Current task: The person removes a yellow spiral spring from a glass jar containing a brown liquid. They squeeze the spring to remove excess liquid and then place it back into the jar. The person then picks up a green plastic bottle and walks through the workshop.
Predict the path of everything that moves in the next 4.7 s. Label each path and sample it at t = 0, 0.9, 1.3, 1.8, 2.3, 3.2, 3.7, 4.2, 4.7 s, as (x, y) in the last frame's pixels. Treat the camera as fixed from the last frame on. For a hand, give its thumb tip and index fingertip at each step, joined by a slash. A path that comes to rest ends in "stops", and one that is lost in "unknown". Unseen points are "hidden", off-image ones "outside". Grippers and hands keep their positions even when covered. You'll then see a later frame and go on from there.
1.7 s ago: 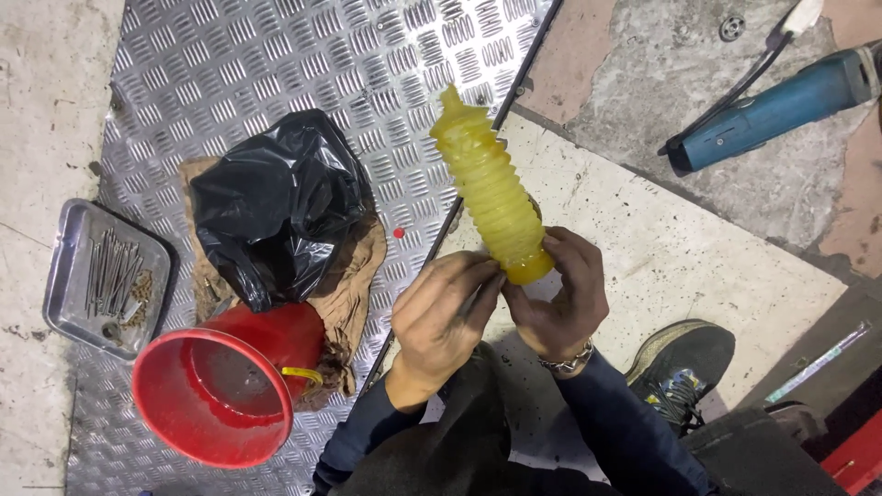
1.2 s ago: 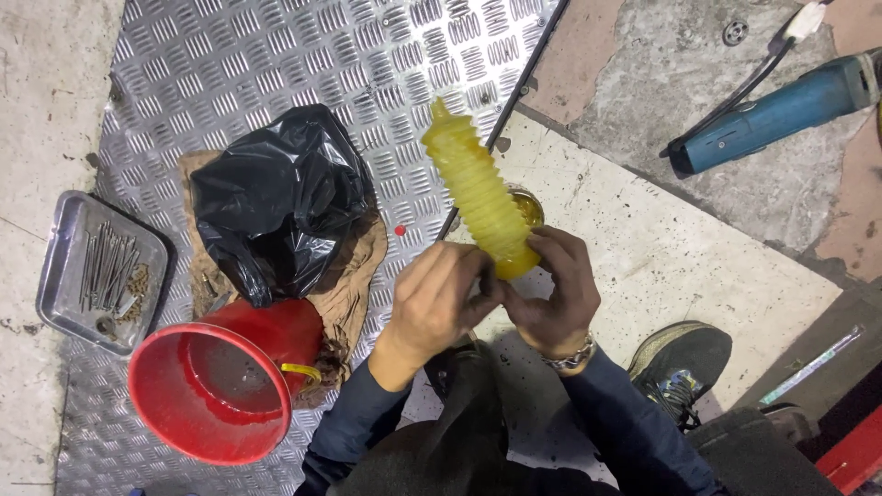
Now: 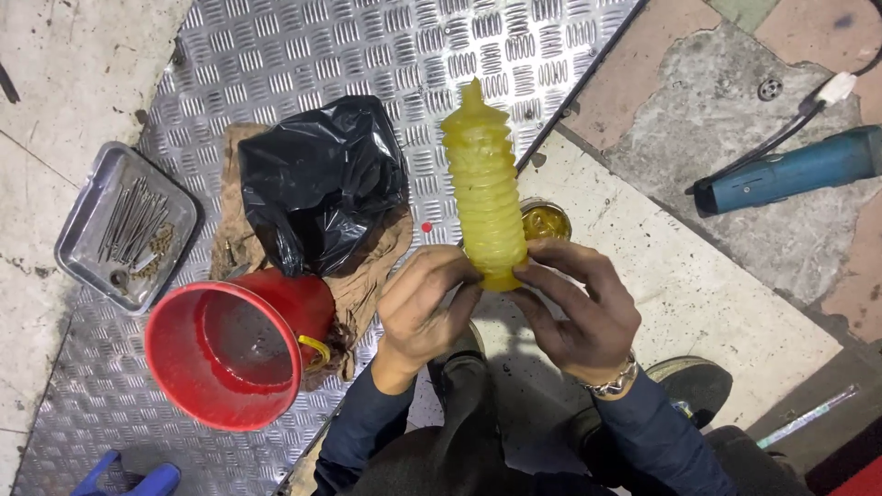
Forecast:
yellow accordion grease tube: (485, 190) (524, 201) (526, 202) (525, 209) (518, 224) (515, 243) (524, 249) (521, 258) (519, 271)
left hand: (479, 271)/(481, 275) (501, 280)/(488, 275) (507, 277)/(491, 259) (508, 277)/(497, 251) (506, 284)/(490, 258) (504, 284)/(495, 271) (506, 294)/(495, 247) (507, 289)/(495, 266) (508, 302)/(489, 246)
right hand: (517, 281)/(522, 271) (527, 278)/(554, 263) (523, 278)/(548, 255) (524, 280)/(553, 247) (524, 285)/(556, 242) (528, 281)/(551, 252) (528, 287)/(564, 242) (529, 284)/(548, 257) (523, 294)/(539, 272)

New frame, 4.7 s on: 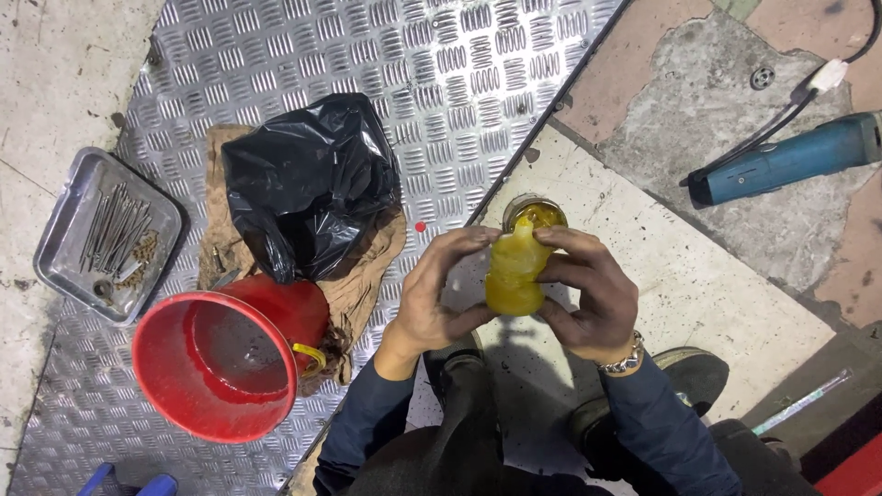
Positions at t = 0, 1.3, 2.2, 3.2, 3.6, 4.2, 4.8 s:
yellow accordion grease tube: (517, 271) (524, 265) (511, 254) (508, 273) (520, 271) (542, 244) (545, 240)
left hand: (506, 304)/(486, 247) (504, 286)/(510, 276) (498, 277)/(481, 255) (498, 286)/(483, 256) (511, 280)/(501, 254) (543, 264)/(533, 227) (541, 246)/(533, 226)
right hand: (521, 294)/(538, 272) (541, 269)/(543, 231) (500, 309)/(542, 214) (519, 292)/(543, 254) (527, 281)/(545, 252) (552, 247)/(547, 222) (556, 230)/(554, 227)

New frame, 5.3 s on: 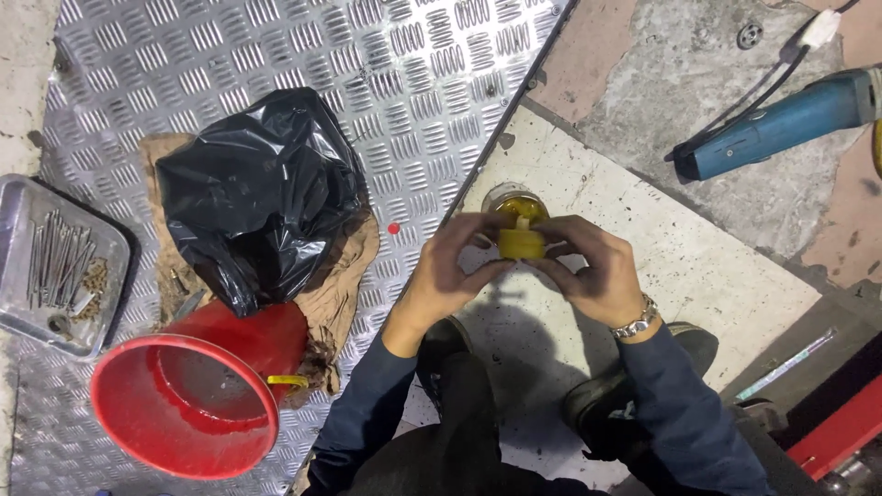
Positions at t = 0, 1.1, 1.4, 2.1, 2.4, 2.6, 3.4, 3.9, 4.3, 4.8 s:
yellow accordion grease tube: (521, 241) (520, 252) (521, 243) (512, 257) (522, 250) (541, 228) (517, 274) (519, 288) (471, 297) (352, 216)
small red cap: (393, 229) (393, 229) (393, 229) (393, 229) (393, 229) (391, 226) (483, 273) (490, 282) (418, 254) (335, 222)
left hand: (512, 262)/(504, 218) (514, 266)/(507, 247) (515, 247)/(511, 221) (494, 262)/(498, 255) (435, 255)/(425, 236) (400, 236)/(381, 216) (487, 291)/(482, 273) (487, 286)/(486, 277) (449, 299)/(444, 285) (312, 218)/(293, 196)
right hand: (530, 259)/(535, 229) (528, 264)/(532, 243) (532, 260)/(535, 239) (508, 295)/(519, 232) (516, 279)/(529, 221) (528, 258)/(548, 204) (506, 295)/(518, 249) (510, 295)/(505, 276) (461, 323)/(457, 273) (334, 182)/(333, 206)

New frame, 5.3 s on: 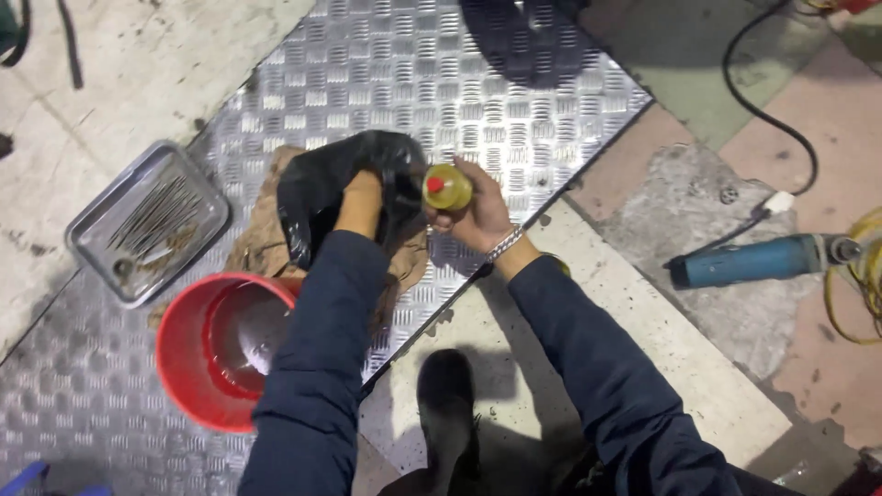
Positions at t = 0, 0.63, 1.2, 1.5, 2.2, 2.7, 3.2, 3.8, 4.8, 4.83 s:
yellow accordion grease tube: (446, 187) (400, 190) (453, 155) (451, 90) hidden hidden hidden hidden hidden hidden
small red cap: (436, 185) (382, 184) (438, 141) (425, 57) hidden hidden hidden hidden hidden hidden
black plastic bag: (350, 190) (340, 222) (369, 135) stops
left hand: (413, 157)/(410, 153) (392, 185)/(383, 170) (253, 257)/(183, 221) unknown
right hand: (455, 153)/(428, 180) (412, 167)/(394, 170) (453, 127)/(451, 145) outside/(418, 85) unknown

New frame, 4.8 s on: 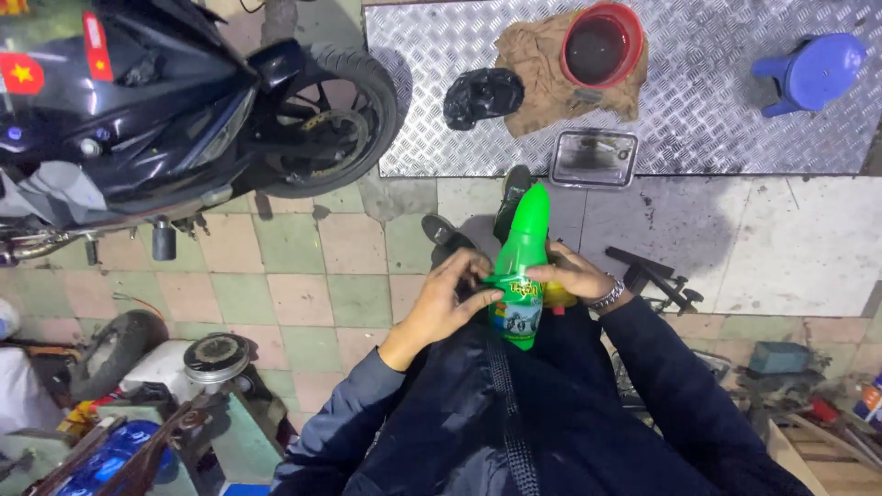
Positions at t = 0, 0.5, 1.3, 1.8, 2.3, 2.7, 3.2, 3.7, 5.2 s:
yellow accordion grease tube: (558, 295) (545, 210) (534, 137) (544, 95) (541, 119) (470, 174) (357, 262) (202, 382) hidden
small red cap: (558, 311) (554, 250) (532, 145) (541, 102) (540, 125) (469, 181) (358, 270) (208, 389) hidden
black plastic bag: (482, 98) (482, 98) (482, 98) (478, 106) (482, 119) (478, 99) (478, 99) (478, 99) hidden
green plastic bottle: (521, 270) (524, 212) (524, 125) (534, 85) (531, 106) (533, 117) (414, 221) (172, 366) outside
plastic bottle label with light blue back: (515, 309) (535, 248) (430, 92) (439, 75) (439, 75) (439, 75) (439, 75) (439, 75) hidden
left hand: (501, 294)/(488, 285) (535, 284)/(532, 284) (467, 118)/(465, 114) (472, 118)/(457, 106) (477, 108)/(478, 112) (489, 109)/(483, 100) (362, 247)/(364, 249) (191, 403)/(181, 387) outside
right hand: (524, 274)/(516, 252) (514, 228)/(514, 207) (524, 123)/(523, 115) (542, 82)/(523, 89) (536, 108)/(527, 103) (523, 129)/(531, 124) (405, 225)/(417, 220) (159, 378)/(179, 358) outside

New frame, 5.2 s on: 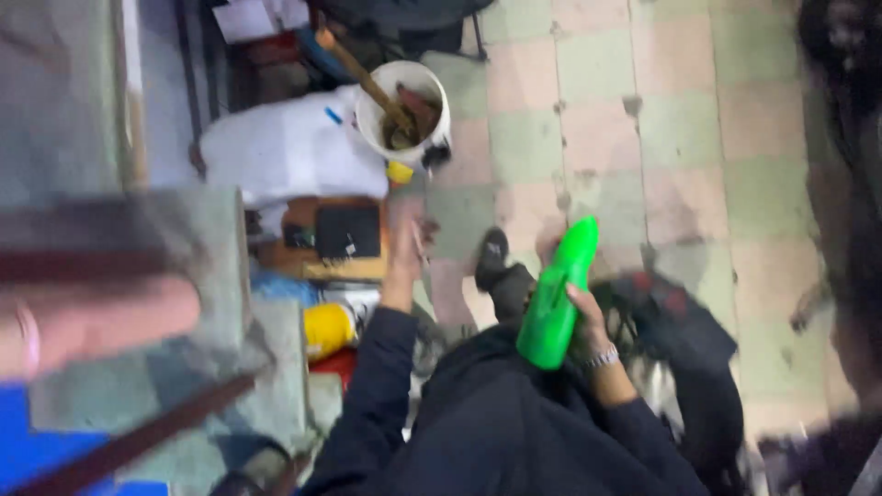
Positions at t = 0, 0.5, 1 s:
green plastic bottle: (558, 295) (618, 71) outside
left hand: (414, 204)/(432, 218) outside outside
right hand: (565, 289)/(550, 277) (599, 93)/(606, 61) (785, 3)/(778, 5)

